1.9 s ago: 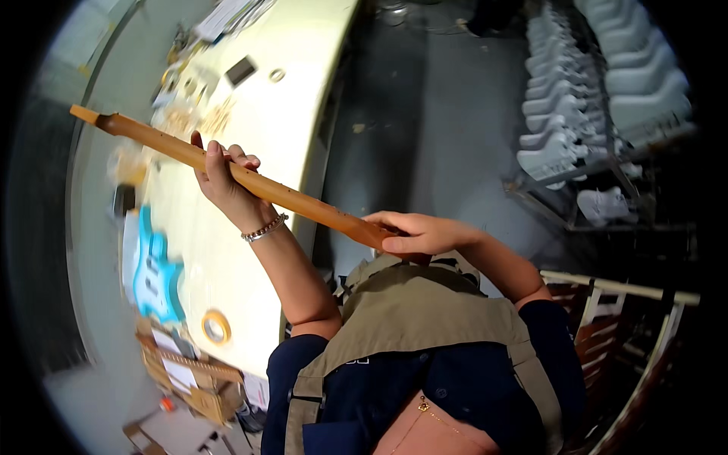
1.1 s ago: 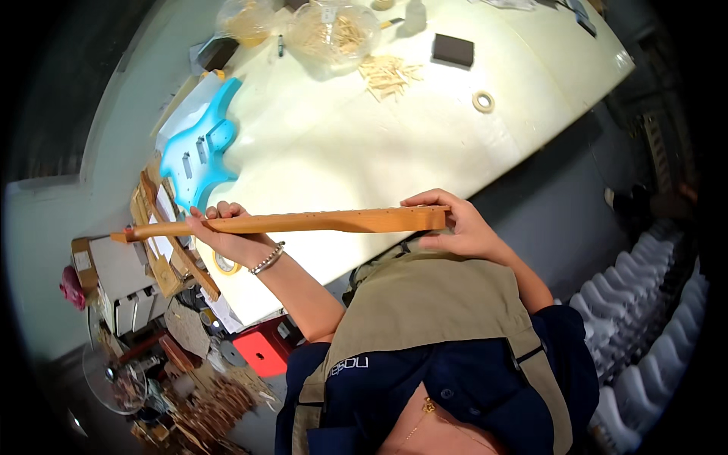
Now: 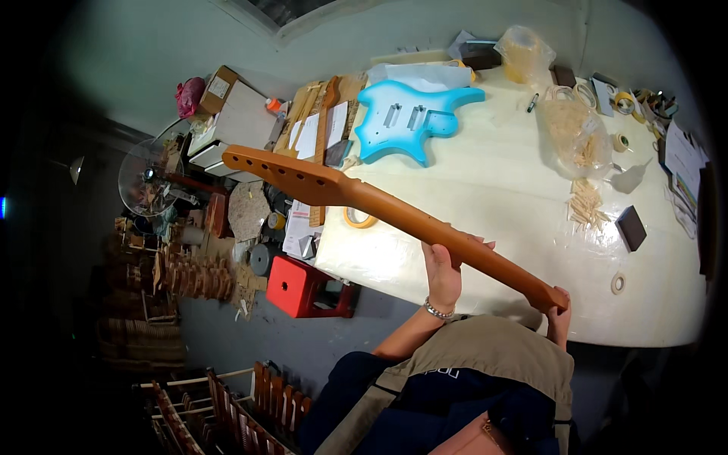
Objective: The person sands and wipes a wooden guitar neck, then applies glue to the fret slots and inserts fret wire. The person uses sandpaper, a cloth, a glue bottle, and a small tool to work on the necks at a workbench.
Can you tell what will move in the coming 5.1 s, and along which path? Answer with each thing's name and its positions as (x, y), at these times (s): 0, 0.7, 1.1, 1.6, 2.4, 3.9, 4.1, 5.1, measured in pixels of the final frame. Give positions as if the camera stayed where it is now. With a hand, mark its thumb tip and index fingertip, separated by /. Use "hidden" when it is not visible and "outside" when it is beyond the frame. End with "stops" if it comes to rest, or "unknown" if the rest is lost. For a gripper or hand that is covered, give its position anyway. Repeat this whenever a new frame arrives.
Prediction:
wooden guitar neck: (427, 227) (413, 223) (443, 242) (447, 247) (449, 231) (468, 238) (480, 239) (467, 230)
left hand: (430, 250)/(448, 227) (403, 238)/(420, 206) (359, 220)/(380, 193) (360, 219)/(378, 205) (441, 221)/(434, 190) (365, 233)/(427, 166) (372, 227)/(455, 150) (443, 225)/(463, 155)
right hand: (555, 303)/(556, 288) (574, 292)/(554, 286) (572, 288)/(547, 280) (570, 285)/(534, 292) (579, 293)/(556, 285) (574, 303)/(566, 295) (575, 310)/(568, 304) (579, 308)/(573, 301)

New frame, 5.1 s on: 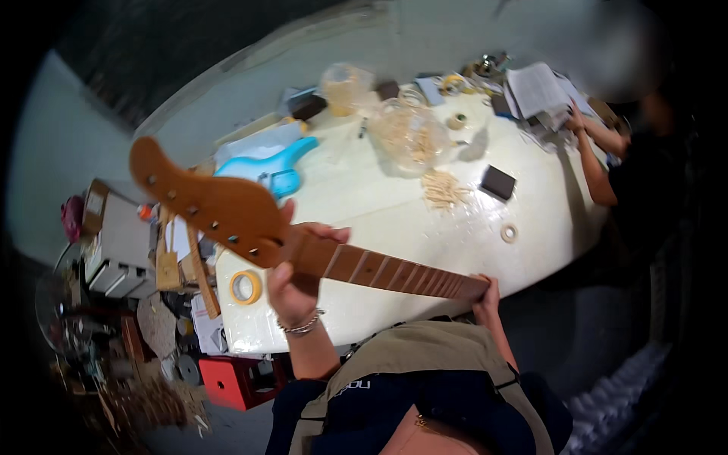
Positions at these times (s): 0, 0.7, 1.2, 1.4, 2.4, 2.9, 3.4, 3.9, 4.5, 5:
wooden guitar neck: (336, 262) (338, 280) (353, 304) (347, 309) (341, 322) (349, 284) (334, 287) (351, 279) (351, 283) (361, 274)
dark sanding block: (497, 183) (500, 182) (480, 235) (483, 237) (455, 246) (487, 234) (421, 257) (317, 299) (496, 207) (503, 207)
left hand: (285, 264)/(289, 201) (191, 283)/(191, 243) (192, 335)/(194, 331) (201, 347)/(202, 339) (214, 362)/(211, 353) (201, 328)/(208, 321) (204, 316)/(214, 315) (207, 320)/(219, 314) (202, 319)/(210, 315) (239, 284)/(244, 278)
right hand: (487, 275)/(478, 272) (496, 202)/(503, 174) (473, 249)/(477, 228) (477, 244)/(480, 226) (449, 257)/(452, 235) (477, 244)/(485, 227) (415, 277)/(417, 248) (325, 326)/(304, 294) (490, 219)/(495, 200) (443, 263)/(437, 245)

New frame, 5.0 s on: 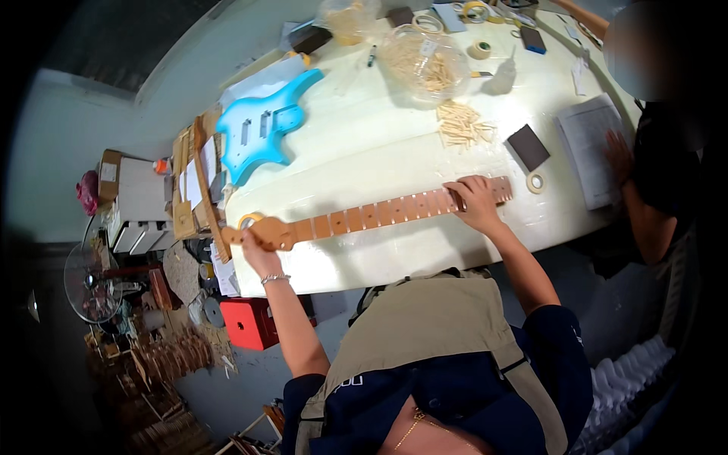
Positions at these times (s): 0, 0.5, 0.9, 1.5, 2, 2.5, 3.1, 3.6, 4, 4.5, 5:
wooden guitar neck: (364, 216) (376, 200) (350, 208) (350, 212) (352, 237) (376, 240) (417, 238) (416, 236) (369, 253) (367, 224) (370, 218)
left hand: (243, 232)/(248, 226) (250, 203)/(260, 191) (220, 207)/(224, 184) (238, 214)/(239, 195) (226, 231)/(246, 217) (222, 216)/(250, 169) (275, 193)/(268, 142) (274, 195)/(263, 143) (227, 177)/(232, 147) (227, 144)/(249, 115) (250, 156)/(268, 123)
right hand: (456, 207)/(449, 186) (465, 213)/(465, 185) (470, 234)/(473, 200) (467, 239)/(470, 206) (499, 226)/(505, 225) (509, 283)/(509, 275) (528, 301)/(535, 294) (533, 299)/(539, 291) (490, 316)/(498, 300) (469, 298)/(484, 278) (462, 296)/(479, 276)

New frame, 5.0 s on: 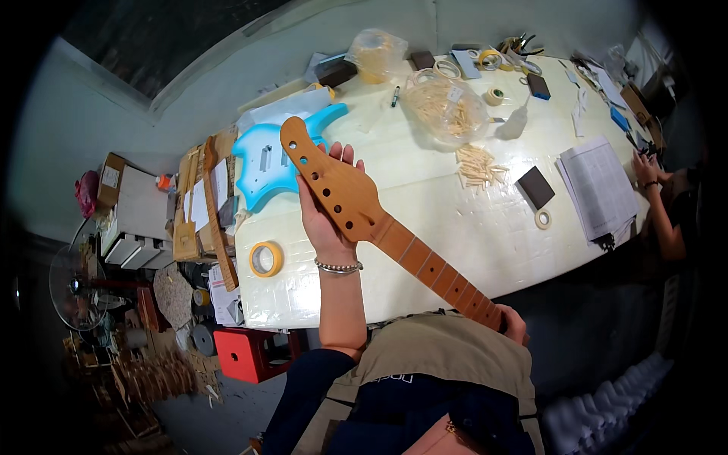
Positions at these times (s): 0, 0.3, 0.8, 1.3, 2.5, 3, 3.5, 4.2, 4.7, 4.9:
wooden guitar neck: (407, 250) (411, 246) (413, 246) (497, 278) (471, 302) (475, 318) (470, 302) (464, 309) (615, 289) (663, 252)
left hand: (296, 178)/(319, 147) (305, 188)/(329, 153) (322, 216)/(368, 181) (319, 192)/(350, 158) (295, 191)/(311, 169) (264, 209)/(269, 184) (286, 203)/(309, 180) (275, 191)/(302, 164) (397, 222)/(426, 224) (407, 238)/(427, 239)
right hand: (481, 326)/(495, 307) (479, 325)/(493, 305) (473, 324)/(486, 302) (470, 324)/(479, 302) (477, 326)/(478, 310) (479, 327)/(477, 311) (479, 319)/(477, 306) (478, 325)/(477, 309) (487, 321)/(508, 306) (529, 308)/(555, 302)

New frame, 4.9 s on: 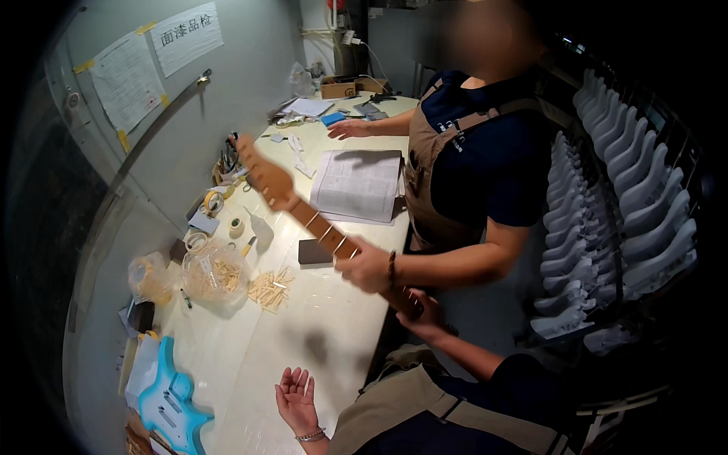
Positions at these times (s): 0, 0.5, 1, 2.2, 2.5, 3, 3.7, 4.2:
wooden guitar neck: (328, 235) (390, 136) stops
left hand: (275, 385)/(288, 370) (288, 383)/(299, 370) (298, 380)/(310, 368) (305, 379)/(317, 368) unknown
right hand: (401, 315)/(410, 288) (413, 278)/(417, 261) (387, 362)/(386, 361) (386, 355)/(392, 359) (387, 355)/(394, 359) (387, 354)/(394, 357) (411, 367)/(413, 367) (495, 444)/(503, 450)

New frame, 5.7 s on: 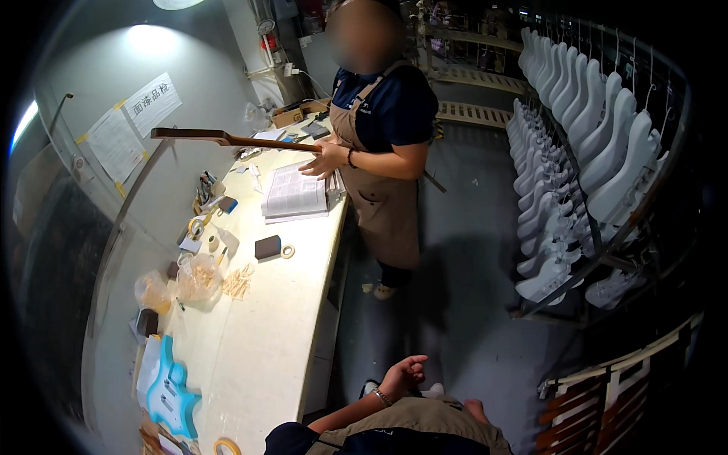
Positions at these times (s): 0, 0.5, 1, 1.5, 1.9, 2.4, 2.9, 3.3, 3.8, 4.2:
left hand: (413, 371)/(427, 357) (417, 373)/(432, 361) (417, 370)/(433, 358) (422, 369)/(435, 358) (426, 366)/(435, 357) (425, 367)/(436, 358) (421, 370)/(436, 359) (416, 368)/(431, 357) (420, 368)/(436, 362) (446, 365)/(456, 363)
right hand: (463, 401)/(461, 404) (459, 405)/(460, 404) (460, 402)/(460, 402) (458, 407)/(459, 407) (458, 403)/(459, 403) (459, 402)/(459, 403) (459, 407)/(460, 408) (453, 406)/(454, 406) (474, 417)/(472, 419) unknown

